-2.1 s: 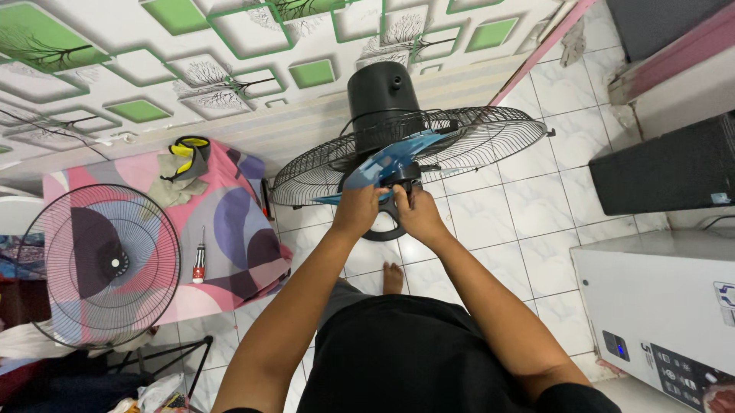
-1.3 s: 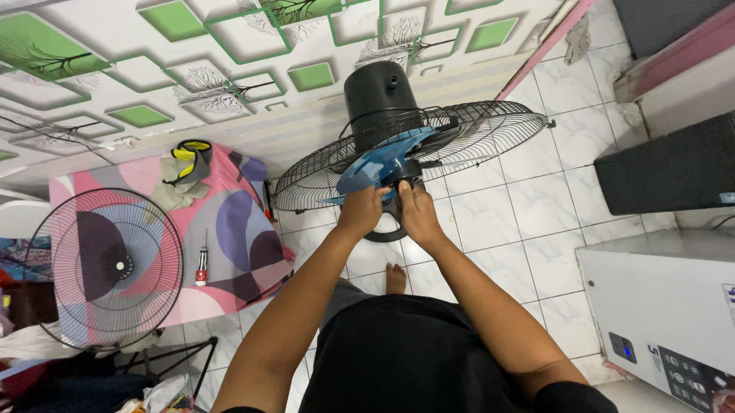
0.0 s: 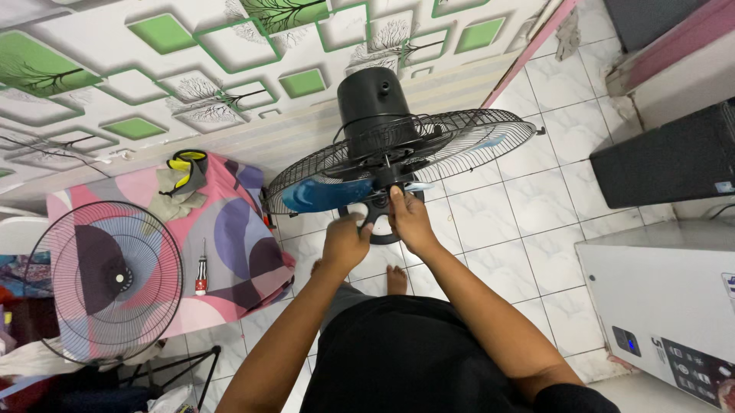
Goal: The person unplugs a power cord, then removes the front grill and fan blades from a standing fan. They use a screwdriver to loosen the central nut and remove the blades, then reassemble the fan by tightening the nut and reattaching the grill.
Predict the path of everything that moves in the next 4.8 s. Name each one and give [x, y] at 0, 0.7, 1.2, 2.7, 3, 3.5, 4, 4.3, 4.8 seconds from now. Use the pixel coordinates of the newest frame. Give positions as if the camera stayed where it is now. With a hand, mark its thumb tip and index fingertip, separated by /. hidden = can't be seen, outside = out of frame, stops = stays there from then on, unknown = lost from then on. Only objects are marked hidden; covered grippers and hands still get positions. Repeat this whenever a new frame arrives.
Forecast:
left hand: [371, 222]/[364, 212] [382, 189]/[375, 168] [379, 188]/[374, 176] [381, 197]/[374, 192] [387, 223]/[380, 212] [391, 192]/[396, 163] [379, 192]/[371, 187] [378, 190]/[372, 181] [382, 189]/[376, 169]
right hand: [396, 189]/[392, 209] [389, 189]/[398, 201] [406, 181]/[393, 202] [393, 192]/[396, 194] [394, 190]/[396, 197] [402, 189]/[396, 204] [395, 189]/[392, 202] [408, 187]/[390, 201] [404, 185]/[397, 206]

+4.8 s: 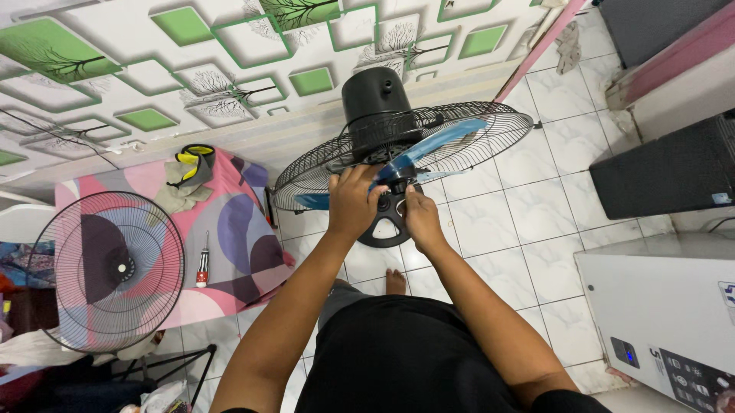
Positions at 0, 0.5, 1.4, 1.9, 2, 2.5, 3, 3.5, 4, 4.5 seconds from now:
right hand: [407, 185]/[400, 206] [409, 186]/[400, 207] [400, 186]/[401, 189] [415, 187]/[401, 199] [415, 183]/[414, 188] [414, 190]/[399, 196] [395, 201]/[407, 183] [412, 187]/[397, 192] [396, 194]/[412, 186] [401, 189]/[391, 199]

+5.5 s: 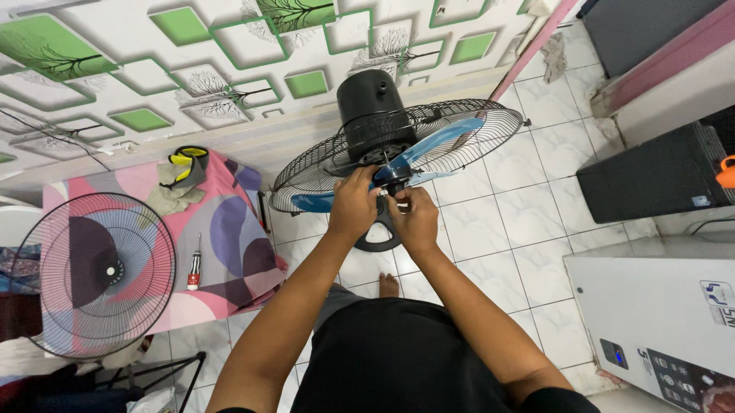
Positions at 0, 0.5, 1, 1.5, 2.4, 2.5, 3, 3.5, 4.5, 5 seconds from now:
blue and white three-blade fan propeller: [390, 173] [394, 175] [392, 175] [396, 173] [394, 177] [394, 174] [395, 175] [393, 175] [386, 188] [386, 188]
black blade cap nut: [395, 188] [398, 192] [398, 190] [399, 189] [398, 190] [398, 189] [400, 190] [399, 203] [275, 286] [211, 304]
left hand: [379, 189]/[377, 168] [379, 191]/[377, 168] [379, 189]/[378, 166] [380, 190]/[380, 166] [377, 191]/[377, 167] [378, 191]/[378, 167] [379, 191]/[379, 168] [378, 194]/[372, 167] [266, 285]/[268, 277] [225, 309]/[203, 297]
right hand: [388, 196]/[400, 191] [411, 189]/[387, 196] [390, 196]/[405, 188] [412, 183]/[391, 197] [407, 180]/[402, 190] [396, 187]/[400, 190] [410, 186]/[393, 198] [411, 198]/[392, 215] [282, 289]/[280, 282] [222, 291]/[228, 294]

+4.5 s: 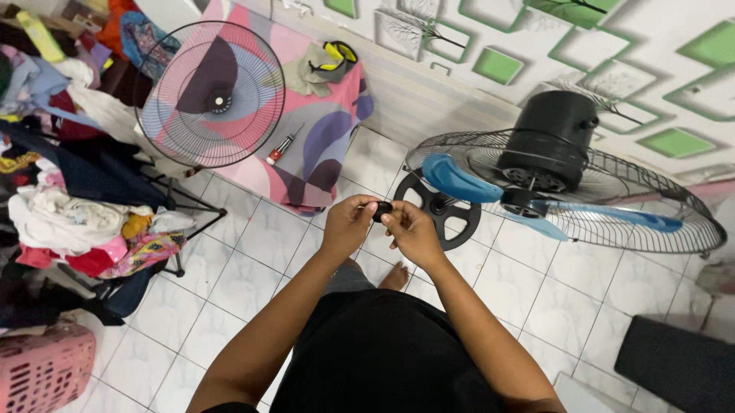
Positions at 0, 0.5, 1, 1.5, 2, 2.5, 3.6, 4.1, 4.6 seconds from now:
blue and white three-blade fan propeller: [523, 201] [523, 201] [523, 201] [523, 201] [523, 201] [523, 201] [506, 200] stops
black blade cap nut: [382, 211] [321, 183] [268, 165] [263, 178] [264, 172] [264, 163] stops
left hand: [376, 205]/[379, 200] [331, 196]/[322, 173] [275, 176]/[269, 165] [269, 188]/[262, 180] [272, 181]/[263, 172] [327, 178]/[324, 171] [507, 210]/[522, 174] [515, 212]/[521, 181] [507, 210]/[515, 183]
right hand: [382, 218]/[383, 211] [333, 181]/[333, 186] [278, 179]/[286, 167] [296, 184]/[302, 182] [309, 174]/[314, 174] [371, 181]/[376, 181] [512, 214]/[541, 204] [515, 211]/[540, 203] [510, 214]/[537, 202]

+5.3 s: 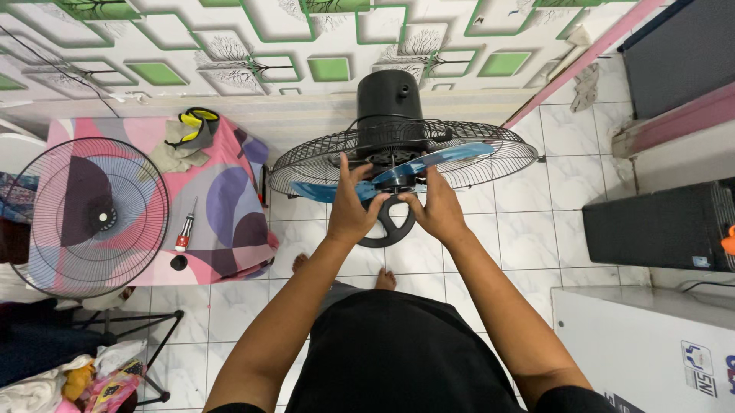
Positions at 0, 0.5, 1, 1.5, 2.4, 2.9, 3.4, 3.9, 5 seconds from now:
blue and white three-blade fan propeller: [394, 180] [393, 179] [394, 181] [393, 186] [390, 205] [345, 239] [283, 284] [169, 311] outside
left hand: [389, 197]/[342, 154] [384, 193]/[348, 148] [387, 197]/[346, 146] [391, 201]/[345, 148] [389, 219]/[347, 158] [347, 252]/[332, 233] [282, 293]/[268, 280] [167, 306]/[162, 303] outside/[39, 276]
right hand: [398, 197]/[425, 158] [400, 193]/[411, 162] [394, 201]/[419, 153] [396, 204]/[424, 154] [394, 218]/[423, 162] [358, 253]/[361, 233] [309, 292]/[302, 268] [223, 274]/[223, 256] [90, 223]/[70, 226]

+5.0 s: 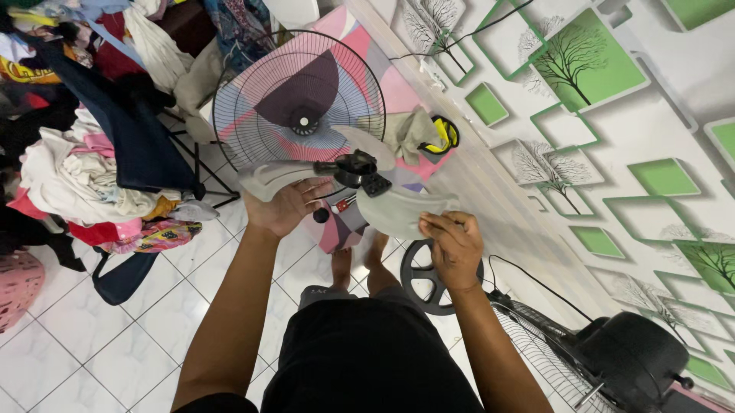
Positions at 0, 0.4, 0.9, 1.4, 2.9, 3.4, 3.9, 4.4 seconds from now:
blue and white three-blade fan propeller: [357, 171] [337, 149] [290, 94] [304, 109] [313, 80] stops
red and silver screwdriver: [347, 202] [347, 202] [347, 202] [347, 202] [348, 172] [354, 165] [440, 158] [500, 204]
left hand: [253, 170]/[308, 169] [262, 174]/[282, 171] [287, 159]/[291, 158] [293, 170]/[295, 166] [338, 201]/[342, 186] [350, 179]/[357, 176] [424, 187]/[430, 165] [471, 218]/[474, 202]
right hand: [428, 227]/[423, 223] [411, 180]/[403, 170] [382, 187]/[381, 170] [378, 186]/[375, 174] [386, 187]/[385, 176] [401, 186]/[402, 175] [434, 169]/[439, 164] [495, 210]/[492, 204]

